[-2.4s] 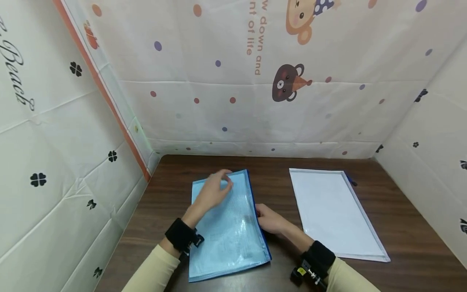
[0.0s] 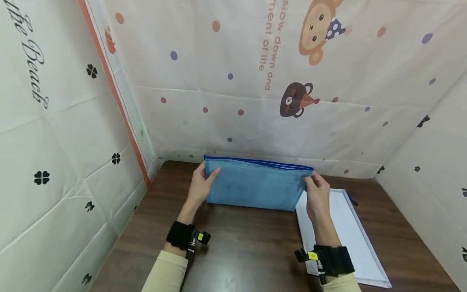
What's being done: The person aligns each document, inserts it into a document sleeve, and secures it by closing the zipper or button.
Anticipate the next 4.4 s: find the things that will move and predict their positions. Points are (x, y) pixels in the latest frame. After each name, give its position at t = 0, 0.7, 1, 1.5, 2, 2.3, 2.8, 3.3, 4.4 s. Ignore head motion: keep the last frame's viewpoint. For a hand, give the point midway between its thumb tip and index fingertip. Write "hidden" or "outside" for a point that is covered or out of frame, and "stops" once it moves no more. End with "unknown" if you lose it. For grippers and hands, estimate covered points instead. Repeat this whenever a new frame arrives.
left hand: (220, 168) (220, 168) (221, 166) (214, 162) (212, 160) (216, 162) stops
right hand: (305, 174) (306, 175) (307, 175) (305, 175) (317, 164) (305, 189) (216, 158) (191, 154) (210, 161)

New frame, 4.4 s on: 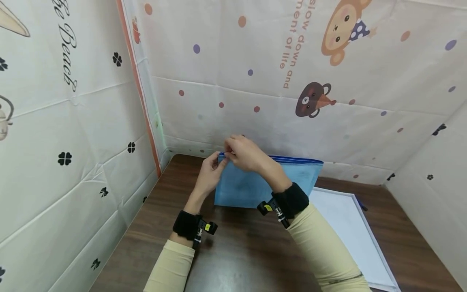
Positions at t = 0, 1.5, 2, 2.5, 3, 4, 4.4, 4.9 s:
right hand: (226, 155) (230, 155) (233, 155) (236, 157) (243, 157) (246, 158) (248, 157) (251, 158)

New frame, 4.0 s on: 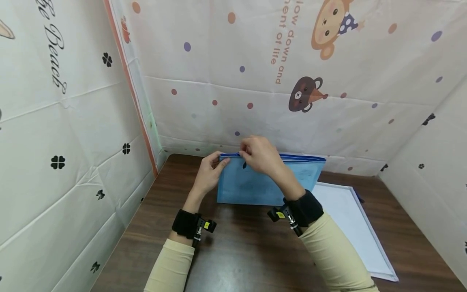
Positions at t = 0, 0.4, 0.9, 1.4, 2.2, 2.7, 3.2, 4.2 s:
right hand: (241, 154) (243, 154) (245, 155) (249, 161) (256, 154) (259, 156) (262, 157) (269, 155)

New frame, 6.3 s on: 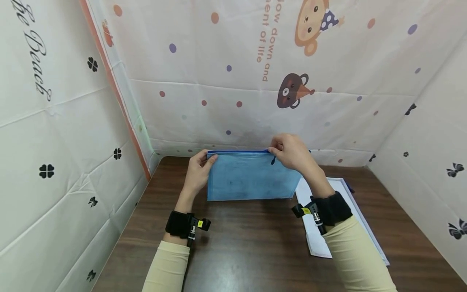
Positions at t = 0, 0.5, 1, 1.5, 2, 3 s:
right hand: (273, 150) (277, 150) (282, 150) (287, 149) (297, 149) (289, 142)

